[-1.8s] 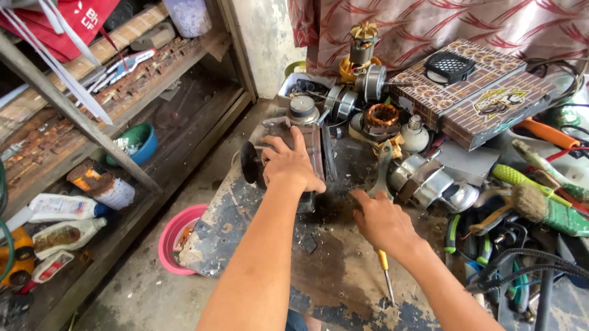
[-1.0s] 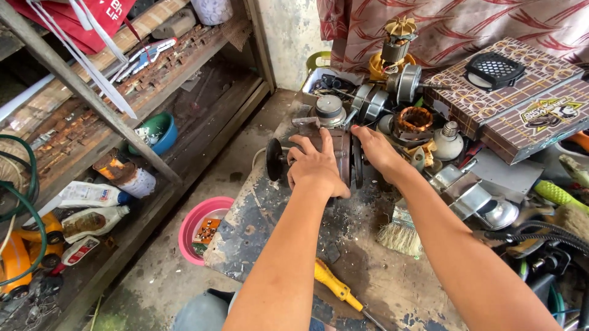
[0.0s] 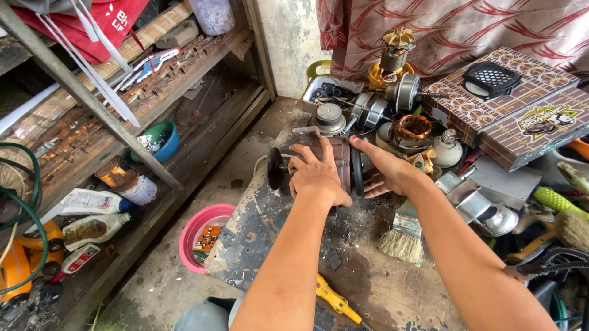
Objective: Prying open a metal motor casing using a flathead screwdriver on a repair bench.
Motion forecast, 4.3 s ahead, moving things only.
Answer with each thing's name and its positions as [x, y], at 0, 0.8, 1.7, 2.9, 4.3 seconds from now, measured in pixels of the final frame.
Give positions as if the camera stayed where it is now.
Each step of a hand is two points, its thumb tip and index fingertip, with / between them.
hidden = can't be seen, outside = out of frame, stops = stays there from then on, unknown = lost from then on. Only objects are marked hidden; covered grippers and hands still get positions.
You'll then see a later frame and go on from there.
yellow-handled screwdriver: [342, 307] [342, 307] [342, 307] [342, 307] [416, 179]
right hand: [347, 137]/[365, 155] [345, 142]/[356, 144] [348, 129]/[356, 155] [347, 170]/[356, 129] [413, 200]/[402, 201]

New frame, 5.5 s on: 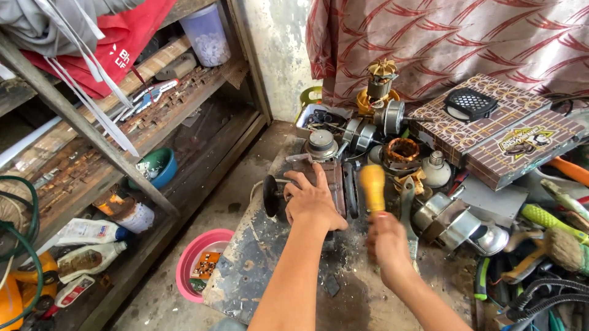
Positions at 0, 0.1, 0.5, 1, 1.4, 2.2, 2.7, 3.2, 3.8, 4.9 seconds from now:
yellow-handled screwdriver: [376, 207] [372, 207] [367, 213] [370, 192] [361, 178] [368, 193] [360, 194] [377, 201] [365, 200] [356, 194]
left hand: [346, 229]/[315, 165] [346, 228]/[315, 165] [345, 228]/[315, 165] [342, 228]/[314, 165] [340, 226]/[313, 166] [339, 227]/[313, 165] [338, 225]/[313, 166] [345, 228]/[314, 165] [343, 229]/[313, 167] [333, 221]/[313, 167]
right hand: [378, 216]/[365, 220] [375, 215]/[364, 223] [369, 219]/[362, 230] [375, 199]/[364, 209] [370, 185]/[359, 197] [373, 207]/[370, 214] [368, 206]/[370, 216] [385, 212]/[380, 224] [371, 209]/[367, 225] [363, 201]/[361, 213]

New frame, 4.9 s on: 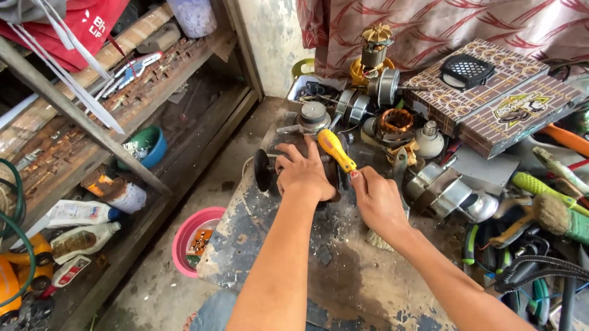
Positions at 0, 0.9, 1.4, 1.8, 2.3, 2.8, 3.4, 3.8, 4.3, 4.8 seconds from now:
left hand: [325, 193]/[305, 139] [334, 199]/[304, 139] [338, 201]/[303, 137] [337, 201]/[302, 138] [338, 204]/[300, 139] [330, 196]/[299, 139] [328, 195]/[304, 139] [331, 195]/[304, 138] [338, 202]/[300, 138] [342, 201]/[302, 138]
right hand: [355, 172]/[354, 185] [353, 181]/[354, 191] [352, 183]/[352, 193] [355, 182]/[357, 199] [354, 183]/[357, 200] [350, 182]/[349, 193] [356, 177]/[348, 192] [351, 182]/[349, 194] stops

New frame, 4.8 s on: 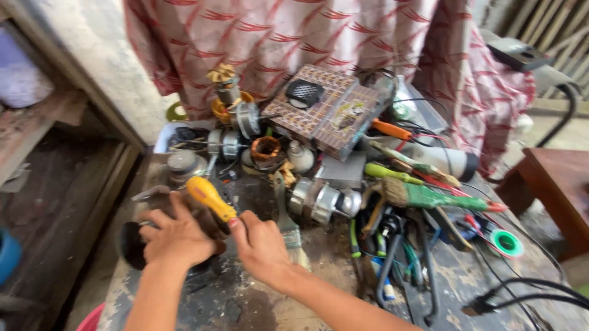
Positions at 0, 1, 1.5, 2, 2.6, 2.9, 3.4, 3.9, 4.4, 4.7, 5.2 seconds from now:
yellow-handled screwdriver: [226, 214] [226, 213] [228, 211] [242, 205] [245, 211] [252, 208] [244, 212] [237, 211] [239, 218] [243, 212] [246, 214]
left hand: [233, 245]/[171, 194] [224, 247]/[173, 194] [218, 247]/[173, 193] [223, 248]/[174, 195] [223, 250]/[172, 195] [229, 250]/[173, 196] [224, 249]/[171, 195] stops
right hand: [234, 219]/[241, 235] [235, 221]/[243, 239] [238, 219]/[243, 238] [250, 212]/[249, 232] [252, 219]/[249, 239] [257, 218]/[256, 235] [251, 217]/[247, 238] [245, 217]/[241, 238] [246, 224]/[241, 244] [251, 219]/[245, 242] [254, 223]/[245, 243]

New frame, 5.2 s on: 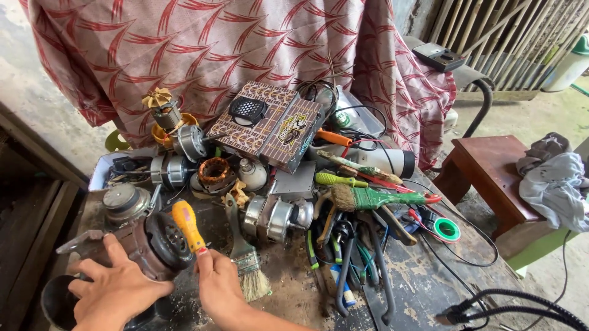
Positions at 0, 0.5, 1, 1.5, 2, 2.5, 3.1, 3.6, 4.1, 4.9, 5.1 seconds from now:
yellow-handled screwdriver: [196, 244] [184, 246] [179, 244] [183, 237] [186, 231] [178, 236] [180, 244] [184, 241] [180, 231] [180, 240] [185, 243]
left hand: [174, 285]/[104, 241] [178, 289]/[104, 237] [180, 284]/[108, 239] [179, 286]/[108, 236] [171, 287]/[109, 237] [174, 284]/[111, 236] [161, 282]/[110, 237] [163, 280]/[111, 235] [160, 283]/[111, 236] [156, 284]/[112, 239] [162, 287]/[112, 240]
right hand: [206, 252]/[198, 275] [191, 249]/[188, 276] [187, 250]/[185, 275] [189, 243]/[190, 264] [193, 239]/[191, 260] [187, 242]/[186, 265] [187, 252]/[196, 273] [193, 246]/[200, 268] [185, 239]/[195, 258] [185, 248]/[197, 269] [191, 249]/[199, 272]

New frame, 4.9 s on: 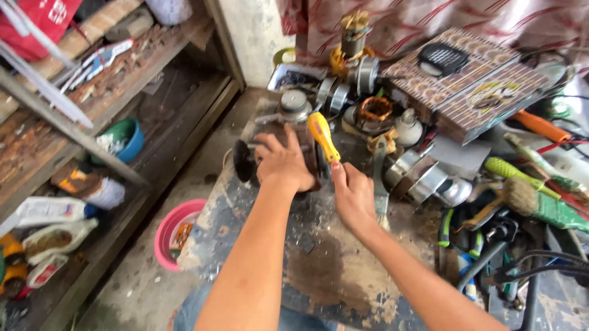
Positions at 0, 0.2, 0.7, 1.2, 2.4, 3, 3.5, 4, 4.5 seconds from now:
yellow-handled screwdriver: [332, 156] [337, 160] [336, 156] [331, 157] [336, 156] [331, 159] [345, 160] [344, 164] [343, 170]
left hand: [303, 180]/[284, 131] [307, 185]/[285, 131] [307, 184]/[285, 129] [307, 183]/[285, 128] [307, 182]/[287, 128] [309, 182]/[286, 128] [320, 189]/[286, 130] stops
right hand: [335, 165]/[333, 186] [341, 167]/[336, 190] [339, 163]/[335, 187] [334, 165]/[332, 189] [338, 164]/[337, 186] [335, 168]/[337, 192] [352, 166]/[343, 185] [349, 171]/[342, 189] [347, 174]/[341, 194]

